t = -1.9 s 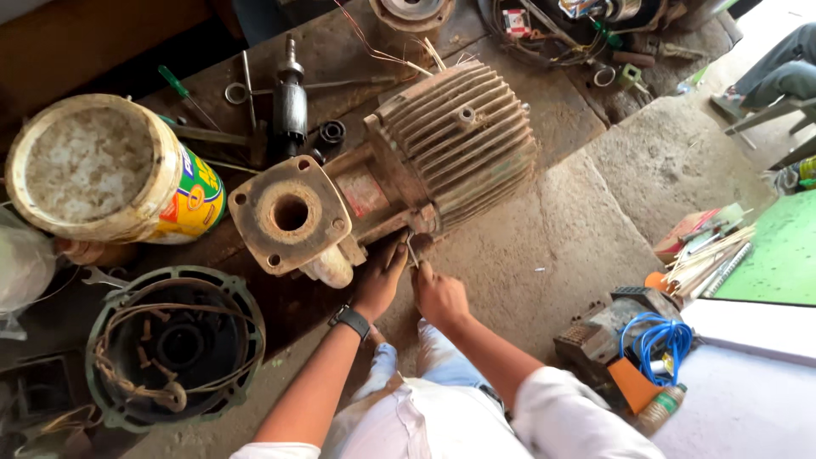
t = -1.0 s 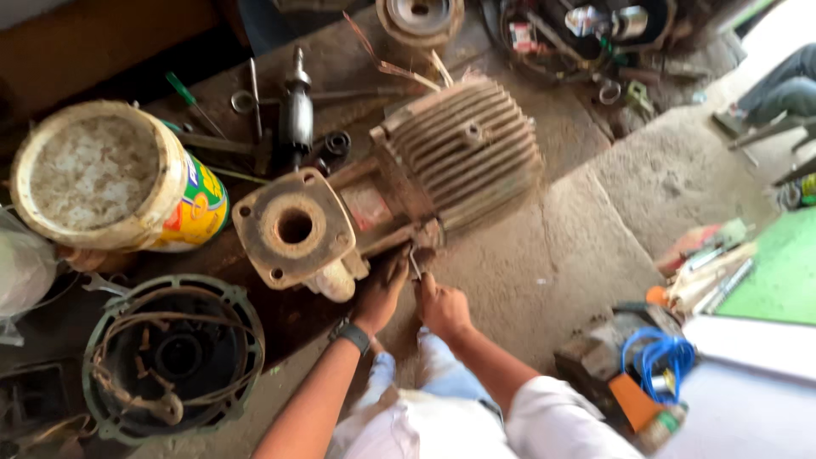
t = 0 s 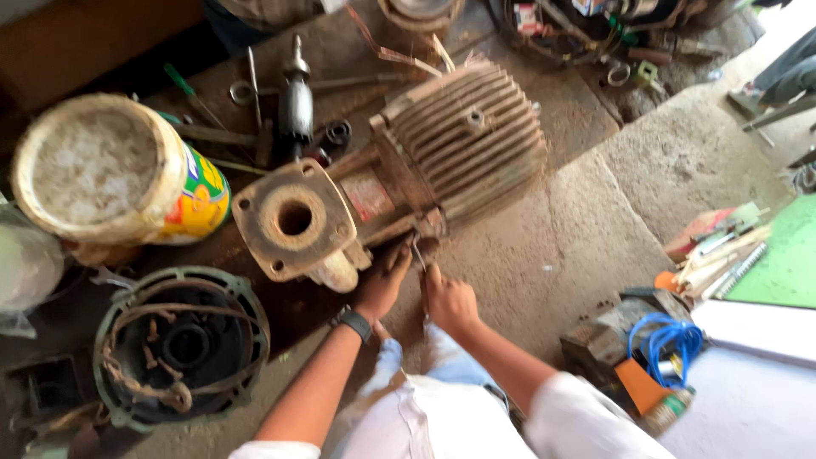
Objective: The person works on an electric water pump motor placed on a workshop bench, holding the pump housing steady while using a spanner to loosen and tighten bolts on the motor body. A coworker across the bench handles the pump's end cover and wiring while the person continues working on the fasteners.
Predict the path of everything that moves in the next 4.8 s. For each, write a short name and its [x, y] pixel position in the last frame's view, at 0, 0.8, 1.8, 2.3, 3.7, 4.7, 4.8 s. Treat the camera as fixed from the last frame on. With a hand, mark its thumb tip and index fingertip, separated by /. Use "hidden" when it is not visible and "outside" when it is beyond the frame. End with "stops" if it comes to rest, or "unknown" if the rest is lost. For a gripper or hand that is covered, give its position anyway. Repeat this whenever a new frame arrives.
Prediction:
left hand: [409, 247]/[413, 226] [409, 247]/[414, 228] [408, 237]/[416, 227] [405, 245]/[414, 226] [436, 252]/[418, 220] [430, 273]/[412, 226] [435, 287]/[426, 238]
right hand: [415, 268]/[423, 265] [420, 275]/[431, 277] [418, 267]/[428, 273] [417, 271]/[426, 273] [425, 281]/[430, 284] [428, 280]/[433, 280] [433, 282]/[440, 282]

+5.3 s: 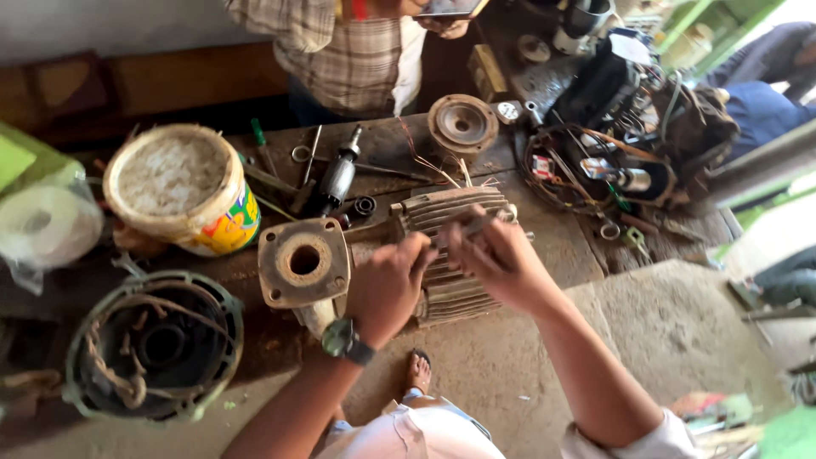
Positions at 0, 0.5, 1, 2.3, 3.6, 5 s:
steel combination spanner: [462, 231] [392, 149] [369, 158] [375, 164] hidden [366, 175]
left hand: [428, 250]/[422, 244] [378, 222]/[370, 198] [378, 228]/[376, 204] [389, 237]/[387, 213] [385, 238]/[380, 218] [388, 241]/[387, 214]
right hand: [454, 231]/[444, 232] [387, 125]/[388, 143] [354, 134]/[360, 148] [361, 85]/[359, 124] [361, 113]/[345, 122] [336, 94]/[344, 131]

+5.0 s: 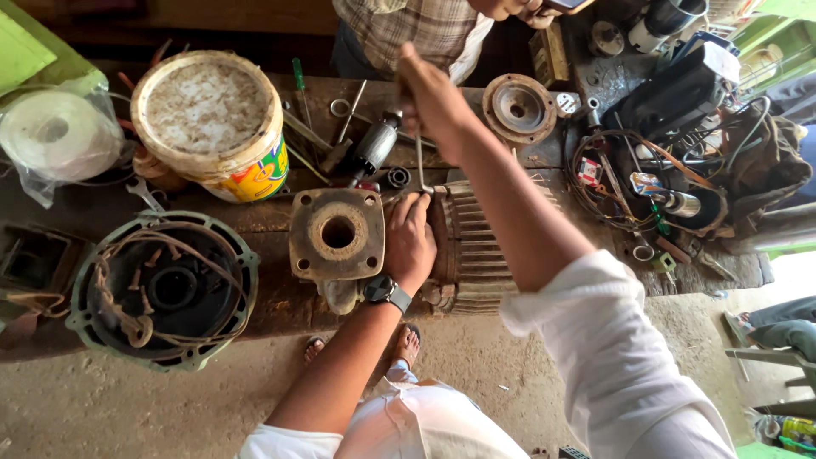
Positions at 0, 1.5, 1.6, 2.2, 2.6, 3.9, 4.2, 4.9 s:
steel combination spanner: [418, 147] [429, 141] [431, 139] [421, 123] [397, 242] [399, 321] [406, 327] [401, 310]
left hand: [423, 221]/[428, 192] [423, 211]/[429, 185] [423, 210]/[429, 185] [424, 240]/[415, 208] [433, 299]/[426, 279] [391, 346]/[386, 344] [403, 359]/[396, 341] [414, 325]/[396, 304]
right hand: [406, 47]/[404, 92] [440, 41]/[419, 81] [439, 35]/[414, 69] [418, 157]/[426, 151] [423, 279]/[399, 258] [514, 196]/[515, 190] [510, 197]/[511, 190] [503, 196]/[506, 188]

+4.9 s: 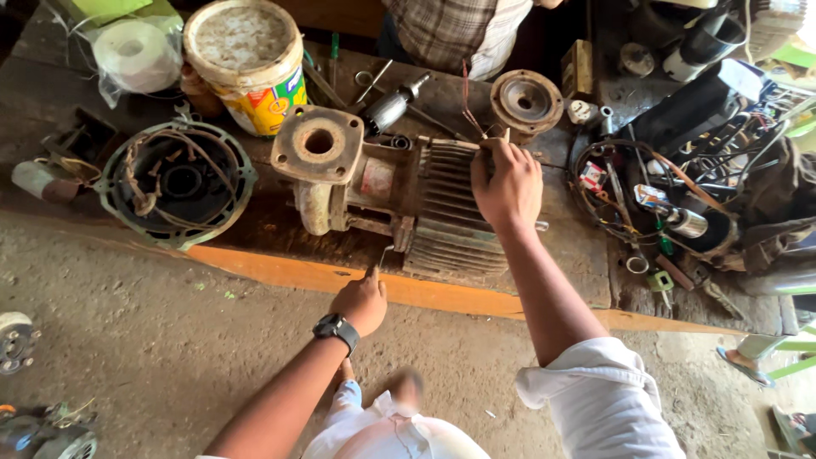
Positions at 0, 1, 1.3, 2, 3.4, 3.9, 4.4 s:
steel combination spanner: [379, 264] [373, 267] [376, 264] [383, 195] [506, 189] [499, 177] [496, 172]
left hand: [386, 279]/[376, 260] [371, 283]/[367, 270] [379, 272]/[375, 268] [359, 232]/[360, 207] [384, 238]/[392, 218] [385, 230]/[388, 221] [378, 220]/[382, 215]
right hand: [480, 153]/[485, 148] [457, 151]/[472, 147] [467, 152]/[479, 146] [408, 230]/[414, 183] [504, 154]/[509, 148] [496, 147]/[500, 146] [491, 144]/[493, 148]

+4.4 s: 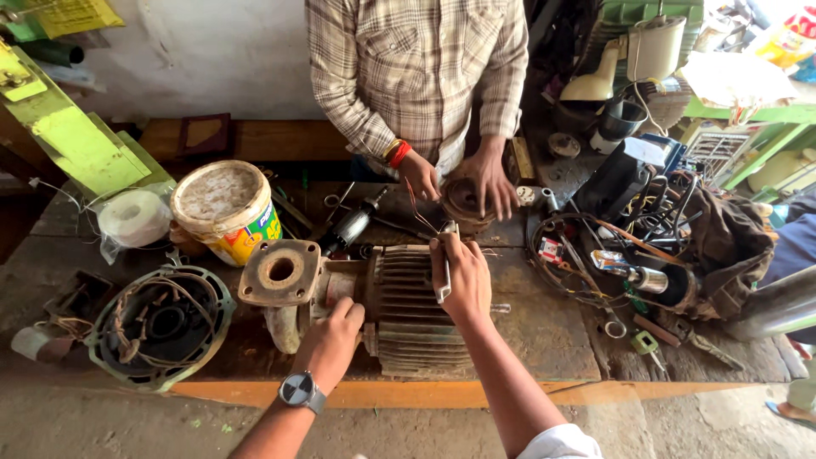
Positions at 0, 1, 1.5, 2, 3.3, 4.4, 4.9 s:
steel combination spanner: [446, 265] [451, 262] [461, 266] [469, 270] [462, 271] stops
left hand: [352, 327]/[355, 321] [352, 322]/[361, 314] [363, 324]/[368, 318] [370, 327]/[374, 323] [367, 343]/[367, 337] [367, 334]/[369, 329] [365, 343]/[367, 332]
right hand: [436, 243]/[440, 245] [438, 241]/[443, 243] [448, 245]/[453, 247] stops

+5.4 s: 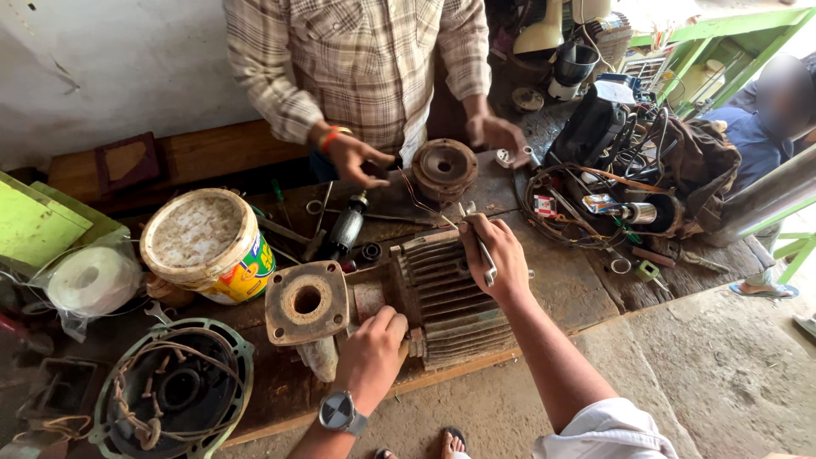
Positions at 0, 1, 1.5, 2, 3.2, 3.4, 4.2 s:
steel combination spanner: [481, 246] [402, 315] [364, 344] [376, 361] [366, 358] [371, 361] [377, 375]
left hand: [401, 340]/[400, 329] [413, 364]/[387, 322] [363, 371]/[358, 360] [375, 388]/[364, 366] [371, 375]/[360, 373] [374, 385]/[366, 382] [388, 354]/[374, 348]
right hand: [464, 226]/[467, 225] [413, 325]/[394, 292] [451, 267]/[439, 233] [449, 245]/[443, 223] [440, 248]/[443, 246] stops

